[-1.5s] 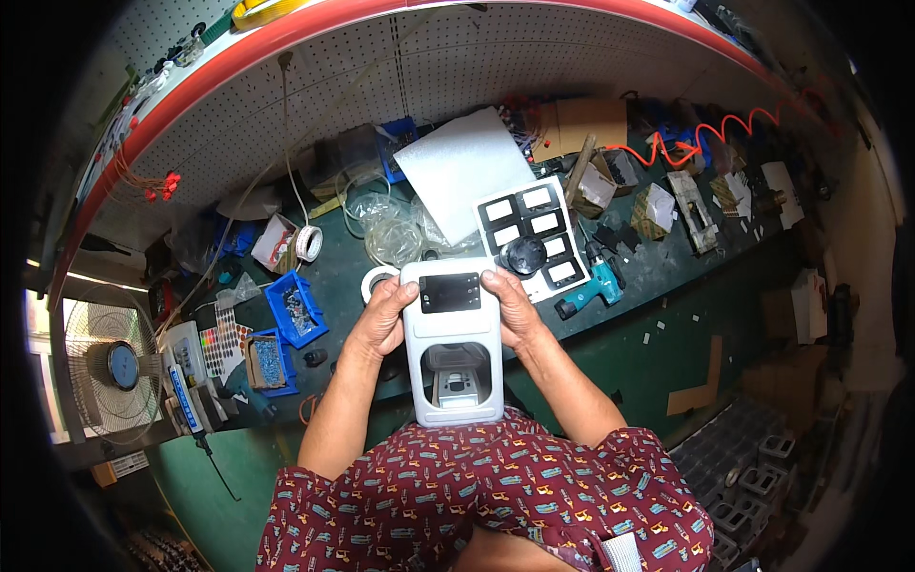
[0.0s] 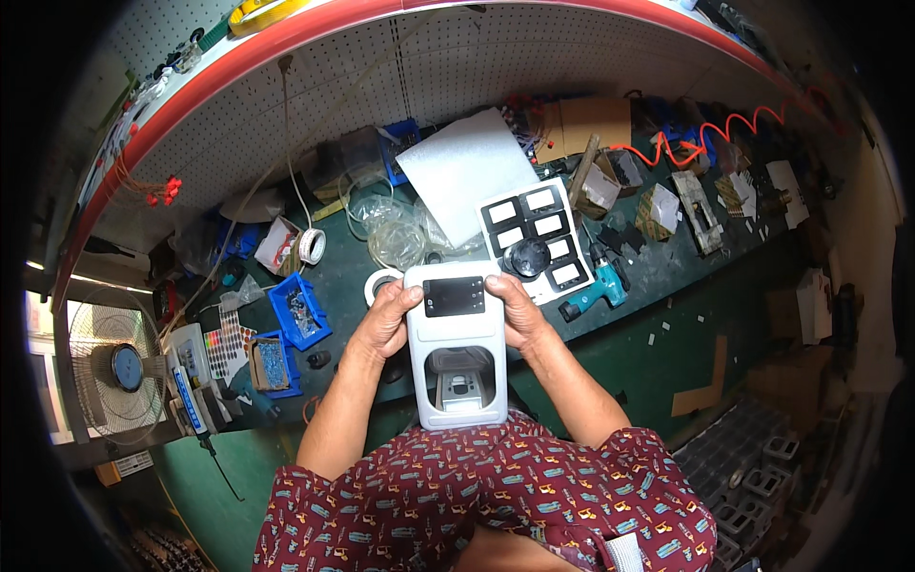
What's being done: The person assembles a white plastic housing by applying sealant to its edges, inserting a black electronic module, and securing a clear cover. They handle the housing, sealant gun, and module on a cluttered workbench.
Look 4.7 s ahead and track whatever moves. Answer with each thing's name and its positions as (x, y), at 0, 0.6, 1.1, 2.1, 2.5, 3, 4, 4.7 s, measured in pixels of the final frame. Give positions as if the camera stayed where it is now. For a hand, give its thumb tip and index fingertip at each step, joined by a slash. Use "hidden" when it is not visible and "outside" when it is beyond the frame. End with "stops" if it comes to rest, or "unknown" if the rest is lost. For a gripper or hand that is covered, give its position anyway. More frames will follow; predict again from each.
right hand: (490, 279)/(463, 274) (495, 285)/(457, 278) (499, 293)/(456, 282) (502, 283)/(465, 281) (497, 283)/(469, 288) (496, 287)/(474, 285) (497, 292)/(475, 287) (478, 317)/(448, 324)

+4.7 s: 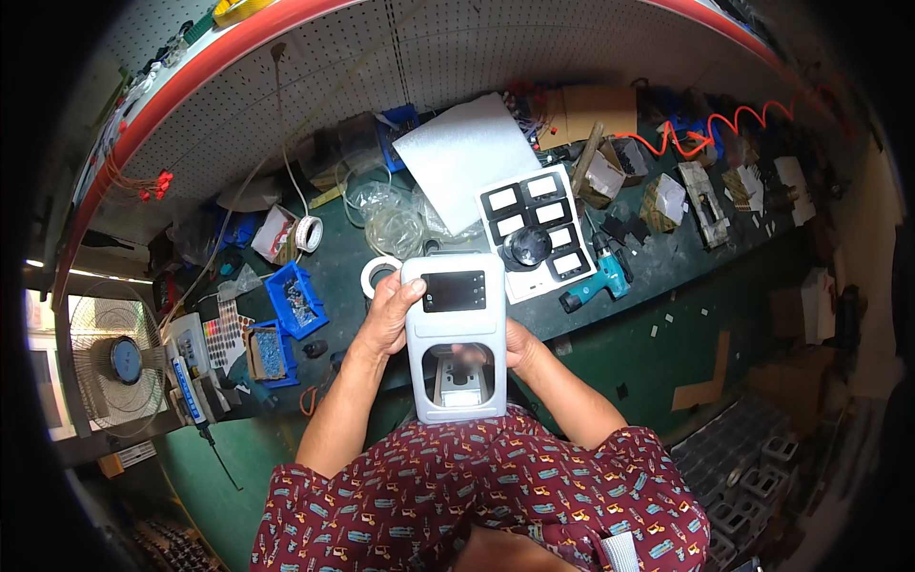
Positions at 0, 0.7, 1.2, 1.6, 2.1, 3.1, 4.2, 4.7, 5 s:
white plastic housing with black display panel: (456, 337) (454, 339) (454, 338) (455, 339) (455, 338) (458, 335) (451, 334) (379, 352) (373, 372)
gray plastic base tray: hidden (456, 254) (456, 254) (456, 254) (456, 254) hidden hidden (447, 303) (476, 270)
left hand: (421, 283)/(437, 271) (421, 286)/(436, 274) (420, 285)/(436, 272) (420, 287)/(435, 274) (421, 288)/(434, 275) (426, 284)/(441, 270) (414, 281)/(430, 268) (324, 286)/(356, 279) (284, 293)/(325, 281)
right hand: (473, 308)/(443, 315) (462, 307)/(440, 293) (465, 305)/(438, 295) (452, 289)/(427, 280) (472, 309)/(439, 304) (482, 322)/(464, 297) (505, 258)/(458, 261) (457, 326)/(458, 323) (494, 297)/(493, 296)

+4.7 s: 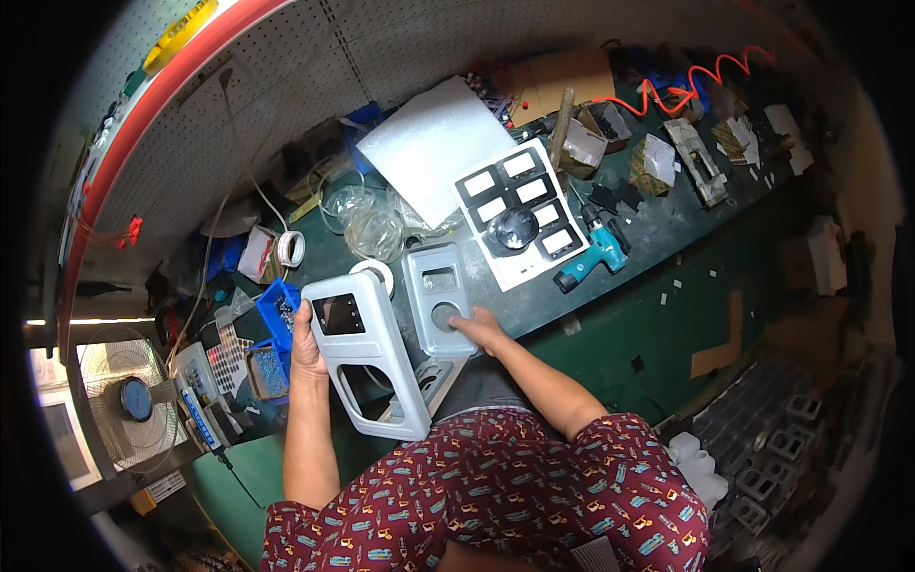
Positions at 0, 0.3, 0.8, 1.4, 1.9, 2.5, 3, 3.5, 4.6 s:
white plastic housing with black display panel: (369, 357) (364, 379) (462, 223) (462, 275) (454, 299) stops
gray plastic base tray: (439, 297) (462, 260) (430, 301) (475, 328) (467, 320) (457, 312) stops
white tape roll: (372, 277) (372, 277) (372, 277) (372, 277) (372, 277) (355, 283) (403, 389) (452, 399) (433, 408)
left hand: (304, 300)/(336, 287) (265, 312)/(304, 294) (359, 293)/(393, 285) (423, 315)/(422, 298) (423, 318)/(424, 316) (371, 293)/(365, 296) (385, 397)/(399, 376) (466, 424)/(454, 411) (447, 432)/(435, 430)
right hand: (452, 319)/(454, 316) (484, 285)/(484, 285) (525, 258)/(524, 235) (509, 310)/(502, 270) (491, 345)/(476, 295) (480, 369)/(476, 352) (428, 405)/(412, 384) (480, 405)/(453, 389) (536, 394)/(535, 388)

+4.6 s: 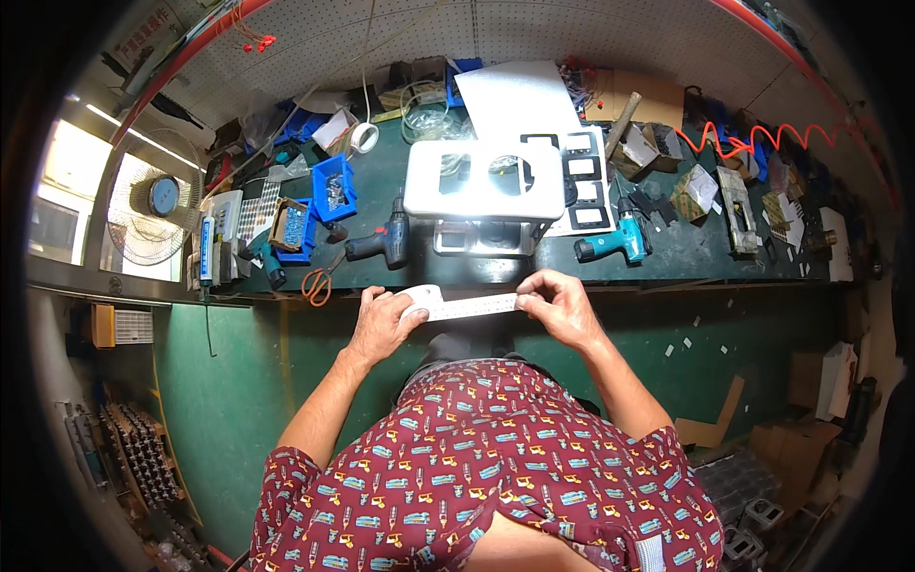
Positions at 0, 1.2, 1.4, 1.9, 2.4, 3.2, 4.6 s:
white tape roll: (419, 303) (393, 162) stops
left hand: (423, 316)/(413, 314) (424, 220)/(433, 216) (439, 211)/(441, 208) (448, 210)/(450, 204) (454, 212)/(456, 207) (447, 213)/(452, 209) (435, 233)/(453, 212)
right hand: (521, 302)/(521, 298) (453, 258)/(459, 255) (456, 252)/(460, 259) (448, 270)/(455, 273) (447, 279)/(451, 277) (446, 279)/(450, 277) (438, 269)/(448, 268)

